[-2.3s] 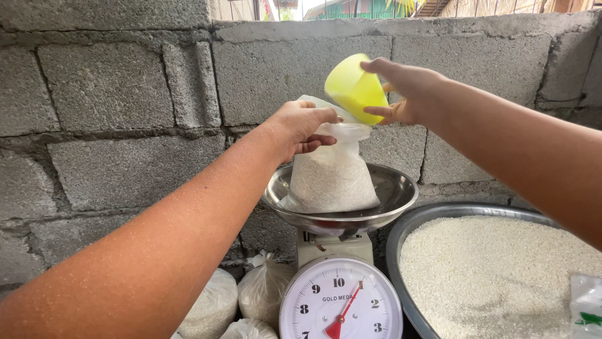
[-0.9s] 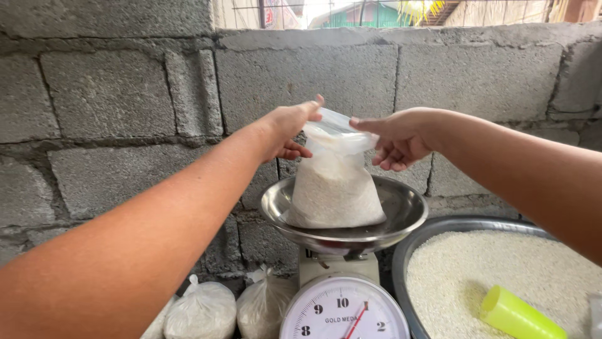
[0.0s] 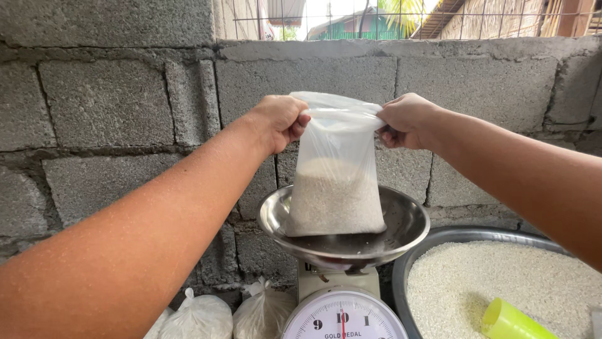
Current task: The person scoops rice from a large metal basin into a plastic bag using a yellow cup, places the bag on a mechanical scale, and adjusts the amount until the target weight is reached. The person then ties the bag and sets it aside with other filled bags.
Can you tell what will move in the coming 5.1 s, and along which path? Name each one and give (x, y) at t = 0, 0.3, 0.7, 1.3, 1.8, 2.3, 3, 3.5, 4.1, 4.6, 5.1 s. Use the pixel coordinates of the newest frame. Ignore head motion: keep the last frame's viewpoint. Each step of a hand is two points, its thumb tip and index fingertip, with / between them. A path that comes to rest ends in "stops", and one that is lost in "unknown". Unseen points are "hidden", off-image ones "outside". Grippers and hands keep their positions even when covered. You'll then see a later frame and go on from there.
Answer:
clear plastic bag of rice: (336, 176) (360, 132) (472, 153) (542, 286) (538, 306) (545, 331) (546, 314) (544, 309) (517, 310) (515, 316) (521, 317)
left hand: (307, 108)/(311, 107) (340, 44)/(337, 41) (457, 41)/(456, 43) (531, 209)/(529, 186) (515, 243)/(510, 213) (503, 284)/(502, 245) (486, 225)/(502, 215) (536, 200)/(466, 179) (477, 235)/(471, 240) (468, 247)/(455, 251) (492, 243)/(462, 240)
right hand: (374, 114)/(371, 122) (417, 64)/(410, 72) (560, 73)/(552, 78) outside outside/(601, 263) (594, 282)/(599, 293) outside (596, 290)/outside (520, 293)/(540, 279) (506, 266)/(512, 279) (532, 251)/(524, 252)

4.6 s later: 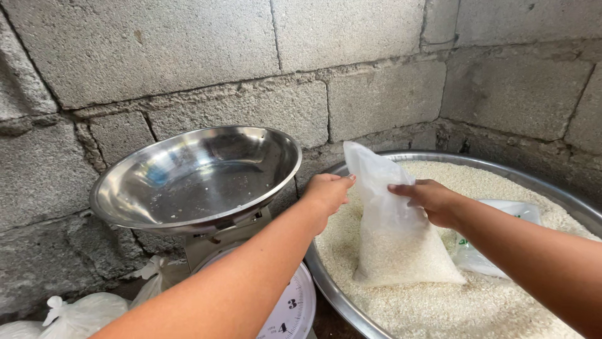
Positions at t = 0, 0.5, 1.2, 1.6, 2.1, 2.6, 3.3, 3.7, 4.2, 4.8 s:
clear plastic bag of rice: (399, 229) (400, 229) (404, 228) (418, 237) (431, 243) (411, 236) (407, 237) (410, 243) (405, 248) (405, 254)
left hand: (355, 178)/(348, 185) (372, 170)/(353, 172) (373, 162)/(375, 162) (391, 173)/(399, 166) (422, 194)/(419, 194) (448, 164)/(441, 162) (412, 255)/(400, 202) (435, 253)/(429, 222) (441, 245)/(438, 228) (434, 231)/(427, 228)
right hand: (389, 187)/(398, 197) (403, 169)/(398, 171) (428, 173)/(423, 174) (466, 184)/(466, 185) (474, 230)/(462, 222) (379, 236)/(389, 211) (400, 180)/(391, 183) (394, 169)/(389, 183) (385, 172)/(390, 186) (384, 172)/(383, 187)

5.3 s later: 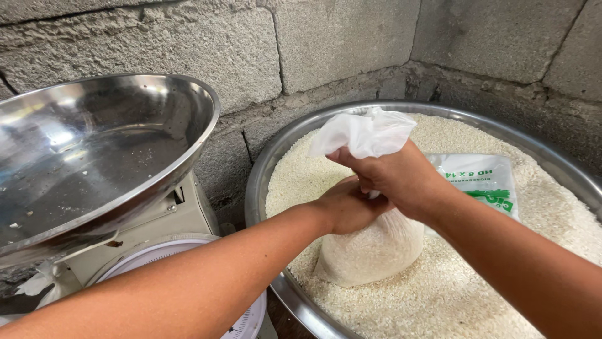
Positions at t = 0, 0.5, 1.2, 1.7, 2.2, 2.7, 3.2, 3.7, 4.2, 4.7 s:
clear plastic bag of rice: (372, 243) (372, 245) (372, 249) (375, 247) (374, 251) (371, 255) (371, 250) (373, 248) (360, 249) (390, 238)
left hand: (400, 199)/(390, 202) (408, 196)/(417, 193) (405, 208)/(401, 193) (400, 206)/(398, 198) (407, 206)/(408, 190) (405, 207)/(406, 195) (406, 203)/(405, 184) (398, 207)/(402, 203) (386, 205)/(389, 209) (381, 197)/(382, 203)
right hand: (334, 150)/(345, 158) (365, 97)/(377, 76) (408, 206)/(414, 201) (379, 152)/(364, 180) (407, 205)/(430, 217) (405, 170)/(419, 201) (426, 192)/(429, 192) (422, 155)/(430, 190) (364, 209)/(351, 229) (314, 185)/(304, 184)

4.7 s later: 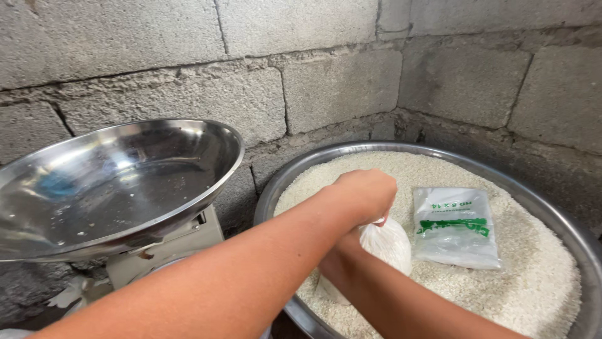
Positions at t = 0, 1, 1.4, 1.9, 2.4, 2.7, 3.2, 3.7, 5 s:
clear plastic bag of rice: (381, 250) (370, 263) (365, 261) (365, 260) (370, 268) (372, 267) (367, 260) (373, 262) (373, 259)
right hand: (316, 205)/(307, 205) (377, 221)/(354, 200) (392, 217)/(385, 213) (384, 206)/(384, 228) (403, 198)/(390, 228) (381, 211)/(383, 230) (387, 226)/(384, 222) (382, 226)/(385, 211) (382, 220)/(383, 227)

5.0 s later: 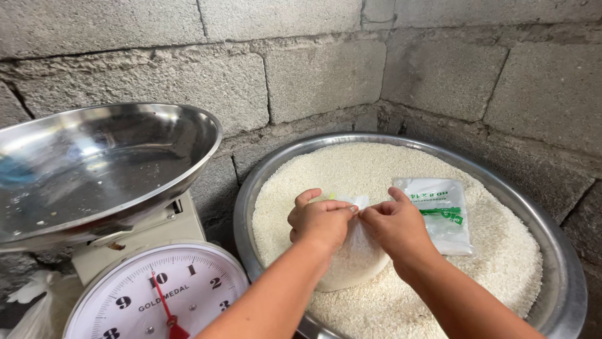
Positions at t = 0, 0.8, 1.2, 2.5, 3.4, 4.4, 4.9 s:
clear plastic bag of rice: (354, 251) (352, 251) (347, 252) (366, 252) (368, 200) (383, 165) (371, 165)
left hand: (355, 209)/(352, 212) (346, 210)/(346, 217) (343, 200)/(322, 205) (367, 214)/(362, 217) (358, 141)/(365, 151) (342, 88)/(363, 95) (337, 88)/(355, 100)
right hand: (363, 212)/(364, 219) (354, 209)/(357, 210) (351, 201)/(353, 208) (361, 190)/(355, 182) (418, 159)/(402, 166) (368, 211)/(334, 220) (379, 227)/(370, 224)

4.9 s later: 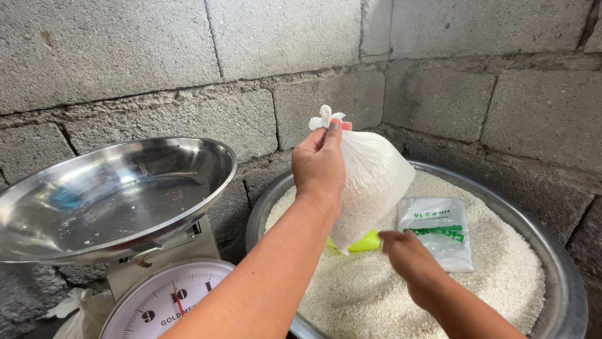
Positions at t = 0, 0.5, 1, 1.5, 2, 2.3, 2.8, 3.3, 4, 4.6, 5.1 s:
clear plastic bag of rice: (369, 185) (345, 205) (261, 262) (201, 307) outside outside outside outside outside outside outside
left hand: (336, 120)/(353, 129) (321, 124)/(334, 135) (241, 166)/(259, 178) (164, 213)/(192, 217) outside outside outside outside outside outside outside
right hand: (383, 240)/(374, 238) (402, 199)/(338, 190) (308, 258)/(258, 237) (251, 303)/(195, 281) outside outside outside outside outside outside outside

